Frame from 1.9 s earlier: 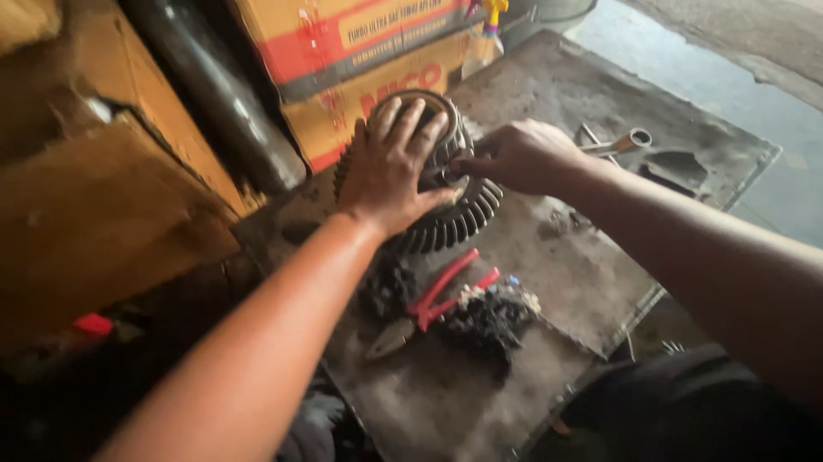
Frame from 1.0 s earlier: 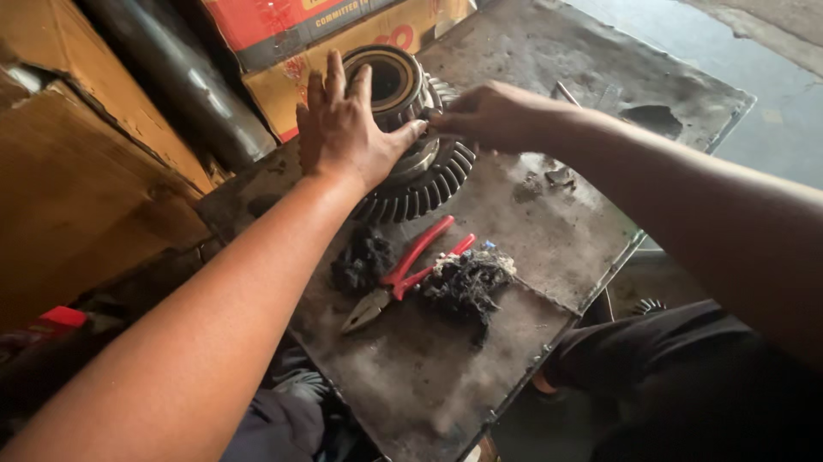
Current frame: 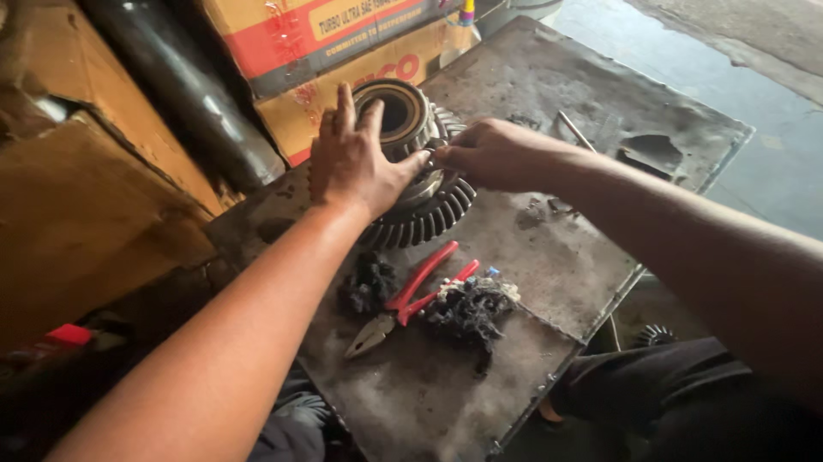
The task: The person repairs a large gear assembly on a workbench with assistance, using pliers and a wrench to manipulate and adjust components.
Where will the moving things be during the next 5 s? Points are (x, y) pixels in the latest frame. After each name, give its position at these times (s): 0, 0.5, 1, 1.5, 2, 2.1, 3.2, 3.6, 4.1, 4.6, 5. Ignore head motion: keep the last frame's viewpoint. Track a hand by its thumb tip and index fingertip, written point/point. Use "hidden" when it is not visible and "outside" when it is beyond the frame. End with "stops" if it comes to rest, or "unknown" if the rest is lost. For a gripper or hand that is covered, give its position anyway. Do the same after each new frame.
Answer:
steel ring wrench: (534, 160) (499, 158) (460, 155) (300, 115) (324, 143) (324, 147) (322, 132) stops
left hand: (423, 154)/(369, 93) (425, 154)/(370, 97) (458, 117)/(409, 61) (323, 111)/(321, 126) (340, 154)/(326, 148) (340, 150)/(325, 149) (337, 128)/(326, 117) (337, 130)/(327, 119) (341, 125)/(329, 117) stops
right hand: (436, 154)/(453, 174) (430, 148)/(451, 172) (473, 22)/(450, 68) (433, 172)/(435, 163) (437, 176)/(443, 164) (433, 182)/(436, 163) (427, 173)/(436, 163) (435, 176)/(429, 157) (434, 176)/(428, 157) (425, 178)/(446, 163) (428, 175)/(437, 160)

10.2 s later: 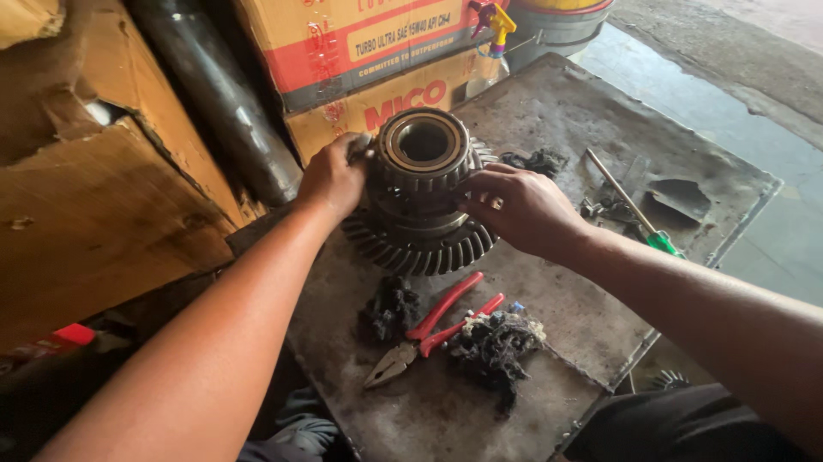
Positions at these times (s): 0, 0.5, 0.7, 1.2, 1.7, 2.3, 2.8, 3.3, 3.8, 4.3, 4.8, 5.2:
small steel bolt: (464, 195) (461, 196) (463, 197) (448, 199) (456, 198) stops
right hand: (458, 204)/(460, 192) (458, 208)/(458, 186) (460, 208)/(461, 192) (437, 209)/(461, 213) (449, 209)/(460, 198) (458, 208)/(456, 191) (454, 209)/(472, 197) (458, 211)/(462, 196) (459, 211)/(467, 196) (453, 206)/(464, 197) (452, 208)/(461, 196) (459, 208)/(460, 192)

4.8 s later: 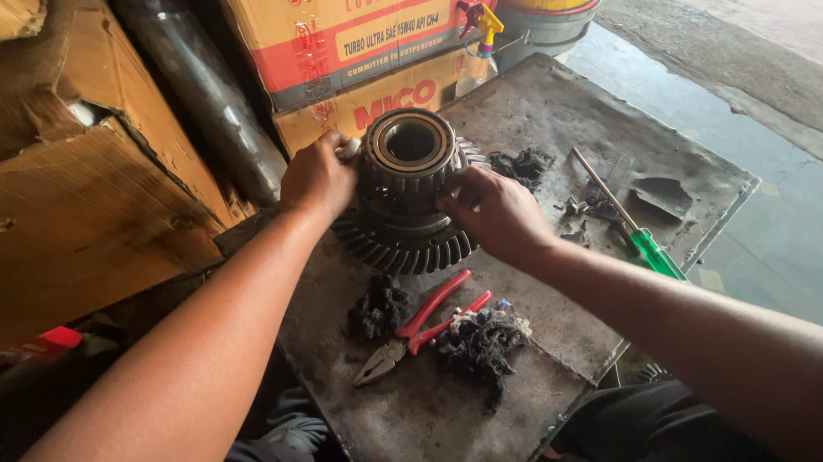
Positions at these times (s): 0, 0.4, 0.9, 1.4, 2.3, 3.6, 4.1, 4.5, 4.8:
left hand: (360, 150)/(346, 146) (349, 159)/(351, 147) (360, 156)/(350, 143) (353, 160)/(352, 140) (356, 156)/(346, 147) (342, 164)/(350, 142) (351, 162)/(351, 143) stops

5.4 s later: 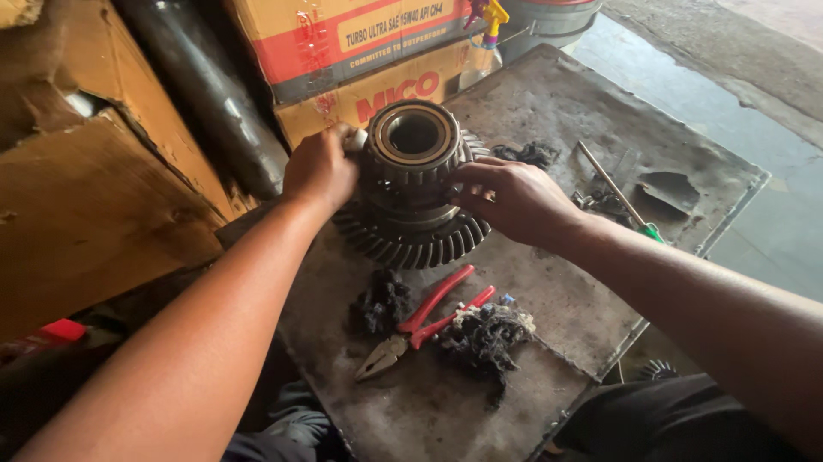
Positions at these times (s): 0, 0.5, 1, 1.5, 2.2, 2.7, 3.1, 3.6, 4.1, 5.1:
steel ring wrench: (354, 142) (351, 146) (348, 145) (348, 148) (348, 151) (350, 151) (348, 156) (346, 163) (344, 172) (530, 138)
left hand: (351, 152)/(352, 136) (345, 156)/(353, 134) (362, 144)/(347, 138) (361, 149)/(353, 139) (362, 154)/(354, 139) (361, 153)/(356, 139) (359, 157)/(355, 139) (357, 169)/(352, 144) (359, 173)/(352, 142) (466, 83)/(424, 60)
right hand: (455, 200)/(446, 181) (452, 198)/(450, 176) (488, 157)/(495, 146) (474, 174)/(466, 162) (465, 172)/(467, 164) (464, 171)/(473, 163) (464, 174)/(467, 163) (472, 169)/(470, 156) (471, 174)/(476, 169) (481, 128)/(479, 94)

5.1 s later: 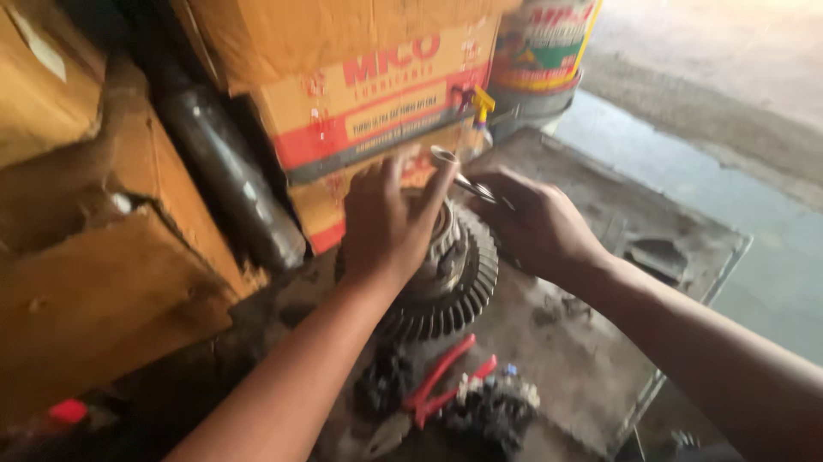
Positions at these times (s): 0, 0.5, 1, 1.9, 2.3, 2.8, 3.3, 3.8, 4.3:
steel ring wrench: (517, 212) (572, 240) (545, 219) (541, 253) (541, 232) (536, 264) (556, 244) (533, 295) (543, 214)
left hand: (457, 170)/(421, 149) (450, 246)/(440, 195) (450, 254)/(442, 195) (456, 254)/(456, 201) (462, 259)/(461, 209) (457, 260)/(462, 207) (458, 260)/(458, 206) (461, 251)/(461, 207) (457, 264)/(452, 231)
right hand: (472, 205)/(470, 175) (501, 241)/(523, 250) (476, 224)/(498, 233) (474, 234)/(487, 241) (468, 232)/(484, 240) (470, 233)/(469, 252) (454, 237)/(476, 242) (474, 227)/(471, 253) (459, 227)/(474, 225)

